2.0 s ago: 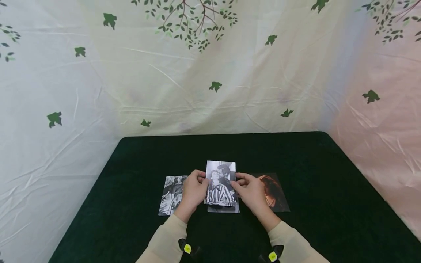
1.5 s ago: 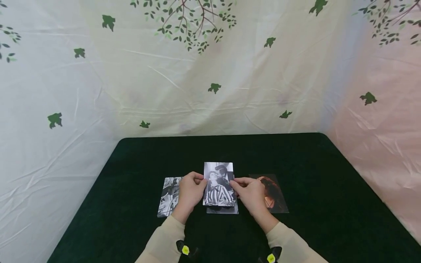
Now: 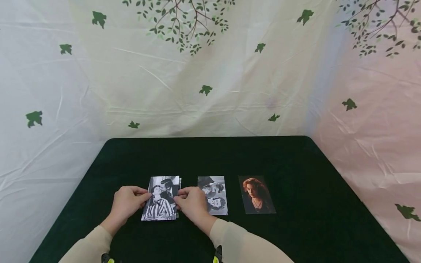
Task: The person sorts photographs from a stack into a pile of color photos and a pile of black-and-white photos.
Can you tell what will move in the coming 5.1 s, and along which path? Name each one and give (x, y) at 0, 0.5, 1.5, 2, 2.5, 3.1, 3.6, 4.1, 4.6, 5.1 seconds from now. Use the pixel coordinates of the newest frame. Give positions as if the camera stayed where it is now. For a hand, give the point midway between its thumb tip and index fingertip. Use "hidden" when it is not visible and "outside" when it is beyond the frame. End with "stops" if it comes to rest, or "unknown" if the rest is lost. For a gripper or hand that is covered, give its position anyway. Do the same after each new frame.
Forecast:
left hand: (151, 194) (154, 195) (155, 196) (155, 195) (155, 196) (155, 196) (158, 190) (196, 191) (204, 193) (204, 193)
right hand: (176, 196) (178, 196) (180, 196) (180, 195) (180, 194) (180, 194) (187, 184) (224, 188) (223, 191) (222, 191)

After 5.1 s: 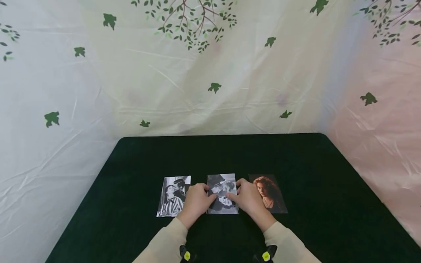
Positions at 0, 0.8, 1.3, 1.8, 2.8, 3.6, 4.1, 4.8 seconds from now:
black-and-white close-up photo of two people: (222, 194) (224, 190) (223, 187) (222, 185) (219, 183) stops
left hand: (213, 192) (212, 190) (210, 184) (208, 181) (205, 178) stops
right hand: (232, 190) (236, 181) (236, 178) (235, 179) stops

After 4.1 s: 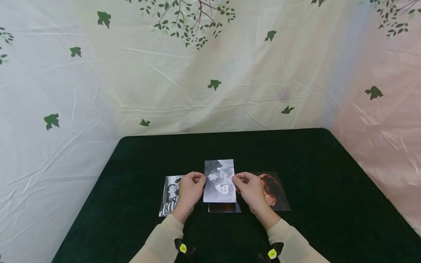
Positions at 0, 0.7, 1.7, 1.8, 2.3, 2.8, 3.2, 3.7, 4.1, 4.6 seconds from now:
black-and-white close-up photo of two people: (220, 181) (219, 183) (189, 194) (185, 196) (175, 197) stops
left hand: (206, 176) (205, 176) (177, 185) (173, 187) (163, 191) (164, 191) (164, 192) (165, 193) (164, 192) (184, 187)
right hand: (233, 177) (233, 177) (204, 186) (200, 188) (189, 191) (190, 191) (190, 191) (189, 191) (190, 191) (221, 179)

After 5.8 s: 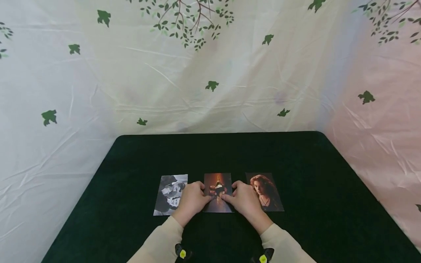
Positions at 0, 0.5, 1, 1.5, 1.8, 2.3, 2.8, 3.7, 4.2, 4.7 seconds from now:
color photo of figures in an orange sunset: (219, 192) (219, 192) (218, 189) (219, 189) (219, 188) (221, 186) (222, 180) (259, 187) (259, 191) (261, 193)
left hand: (209, 192) (209, 192) (209, 192) (209, 192) (209, 192) (210, 187) (211, 180) (250, 185) (251, 189) (252, 190)
right hand: (228, 191) (228, 190) (230, 189) (230, 188) (230, 186) (234, 180) (239, 174) (277, 177) (276, 186) (277, 189)

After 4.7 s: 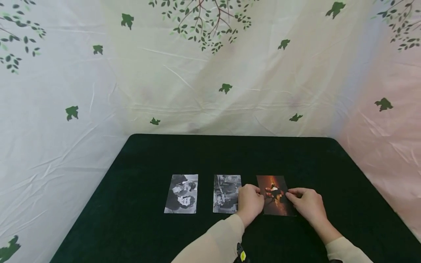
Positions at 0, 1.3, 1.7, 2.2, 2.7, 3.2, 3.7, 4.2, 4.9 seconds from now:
black-and-white photo of a busy scene: (227, 194) (227, 194) (227, 194) (227, 194) (227, 194) (227, 194) (241, 192) (247, 194) (244, 193)
left hand: (262, 192) (261, 193) (262, 193) (257, 187) (218, 178) (215, 184) (220, 192) (221, 192) (218, 191)
right hand: (288, 192) (287, 194) (287, 194) (290, 191) (268, 185) (241, 191) (240, 195) stops

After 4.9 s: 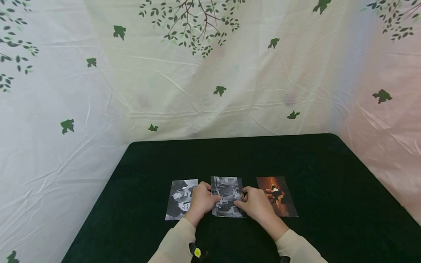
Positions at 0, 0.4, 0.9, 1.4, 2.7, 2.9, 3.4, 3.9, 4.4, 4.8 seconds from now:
black-and-white photo of a busy scene: (226, 196) (226, 193) (227, 182) (224, 182) (182, 194) (182, 196) (183, 199) stops
left hand: (216, 193) (216, 188) (217, 176) (212, 177) (169, 194) (171, 195) (171, 196) (173, 200) (173, 198) (172, 196)
right hand: (239, 196) (239, 193) (240, 181) (239, 182) (194, 193) (196, 194) (196, 196) (198, 199) (197, 197) (202, 192)

